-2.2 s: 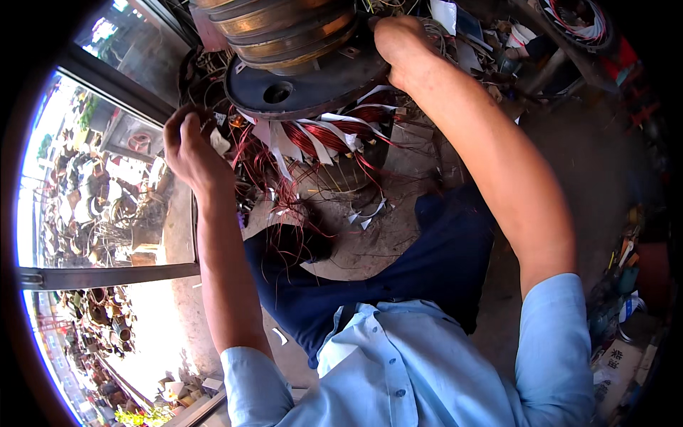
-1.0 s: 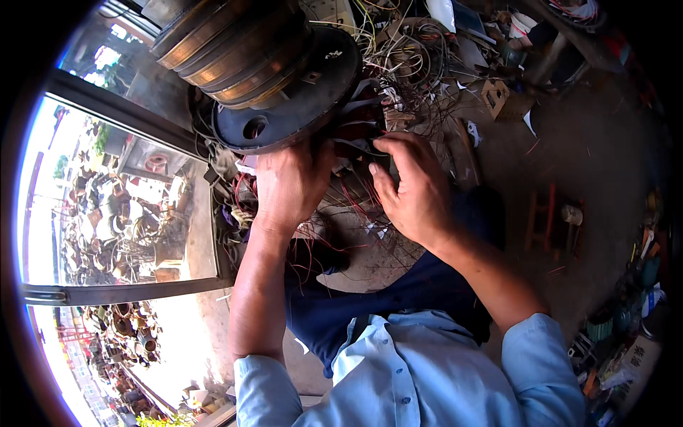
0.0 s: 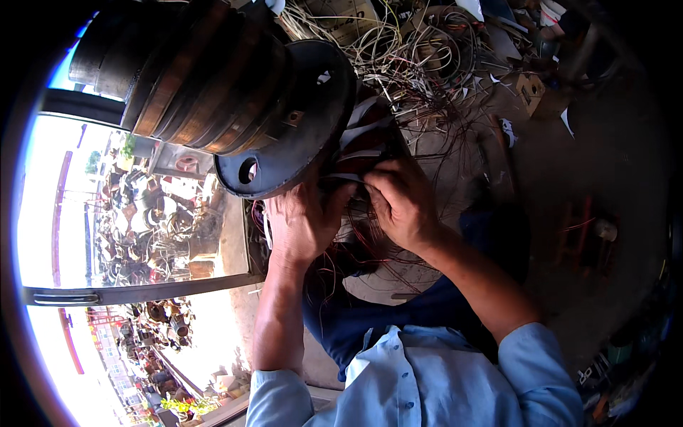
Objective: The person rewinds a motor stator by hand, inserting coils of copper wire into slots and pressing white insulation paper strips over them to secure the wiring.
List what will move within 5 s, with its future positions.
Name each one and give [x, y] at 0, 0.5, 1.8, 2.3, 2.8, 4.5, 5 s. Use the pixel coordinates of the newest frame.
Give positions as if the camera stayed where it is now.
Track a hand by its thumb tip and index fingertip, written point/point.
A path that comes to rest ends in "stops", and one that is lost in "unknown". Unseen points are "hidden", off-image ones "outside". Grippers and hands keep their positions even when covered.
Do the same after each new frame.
left hand: [350, 186]/[325, 146] [320, 178]/[320, 163] [347, 155]/[343, 145] [361, 154]/[348, 112] [354, 146]/[343, 127] [342, 145]/[334, 134] [341, 159]/[343, 134]
right hand: [366, 190]/[367, 181] [373, 183]/[374, 182] [385, 148]/[382, 144] [396, 112]/[389, 106] [391, 125]/[383, 114] [395, 130]/[388, 120] [385, 139]/[371, 123]

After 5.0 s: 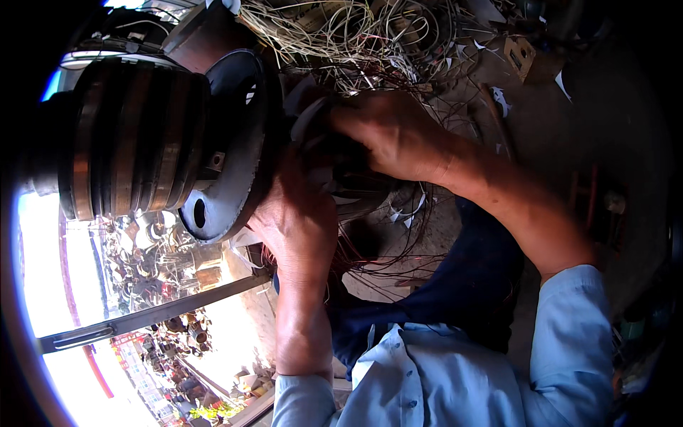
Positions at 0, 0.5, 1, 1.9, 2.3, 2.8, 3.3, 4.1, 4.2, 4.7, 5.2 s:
motor rotor with copper windings, end disc and slip rings: [245, 152] [245, 152] [272, 134] [265, 155] [247, 166] stops
left hand: [299, 172]/[297, 145] [274, 258]/[236, 240] [187, 157]/[186, 140] [162, 165]/[167, 151] [300, 220]/[292, 197] [304, 177]/[281, 165] [298, 160]/[293, 149] [302, 177]/[295, 167] [300, 178]/[295, 171] [313, 177]/[305, 172] [304, 179]/[296, 174]
right hand: [348, 139]/[327, 125] [326, 46]/[333, 41] [244, 33]/[248, 41] [297, 55]/[296, 64] [364, 196]/[374, 185] [346, 172]/[345, 161] [350, 158]/[359, 150] [352, 160]/[357, 158] [354, 163]/[355, 162] [366, 163]/[369, 161] [353, 166]/[357, 163]

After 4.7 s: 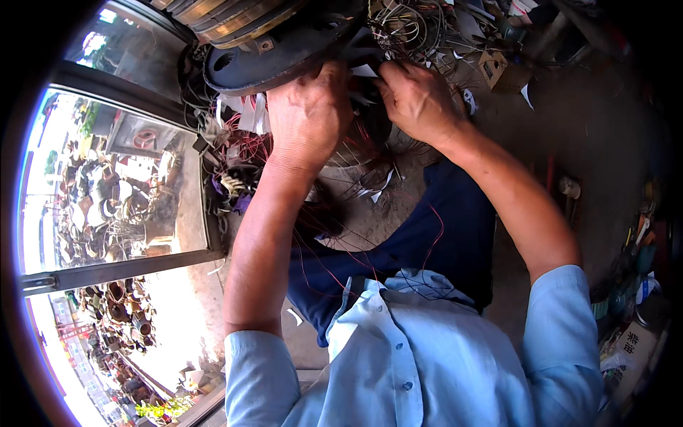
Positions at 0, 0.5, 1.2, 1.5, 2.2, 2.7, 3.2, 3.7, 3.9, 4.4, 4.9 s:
left hand: [343, 75]/[338, 69] [334, 76]/[326, 73] [331, 86]/[325, 75] [331, 86]/[327, 81] [323, 91]/[323, 84] [334, 79]/[318, 76] [361, 84]/[326, 69] [315, 97]/[305, 85] [312, 98]/[301, 94] [348, 105]/[305, 99] [346, 115]/[307, 103]
right hand: [381, 83]/[386, 79] [372, 81]/[376, 78] [361, 83]/[371, 76] [362, 83]/[363, 77] [357, 101]/[362, 93] [376, 96]/[375, 92] [362, 137]/[360, 112] [375, 154]/[374, 110] [381, 158]/[378, 105] [377, 168]/[372, 113] [380, 166]/[371, 119]

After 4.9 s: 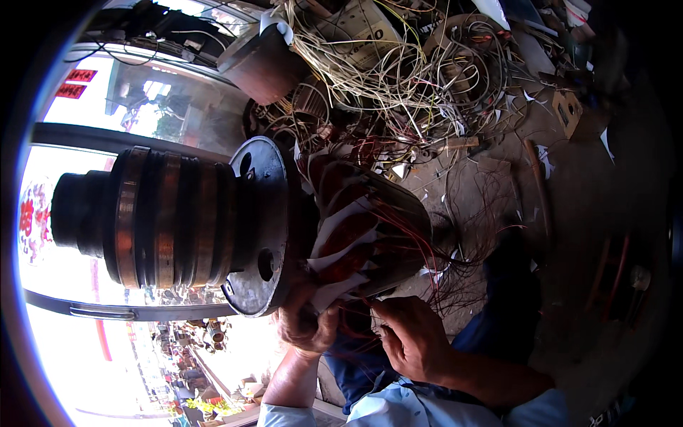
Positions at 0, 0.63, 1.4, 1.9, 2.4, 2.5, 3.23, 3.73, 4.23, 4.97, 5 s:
left hand: [338, 305]/[308, 283] [328, 297]/[303, 266] [313, 253]/[291, 257] [292, 270]/[281, 256] [288, 273]/[298, 257] [297, 272]/[303, 255] [324, 266]/[321, 245] [323, 265]/[321, 255] [305, 256]/[304, 238] [299, 270]/[296, 251] [308, 265]/[303, 246]
right hand: [384, 329]/[370, 298] [382, 326]/[371, 294] [369, 334]/[365, 299] [370, 333]/[367, 296] [386, 314]/[376, 291] [384, 308]/[376, 287] [373, 249]/[380, 237] [361, 265]/[363, 265] [479, 319]/[485, 326] [545, 322]/[545, 322] [541, 328]/[542, 328]

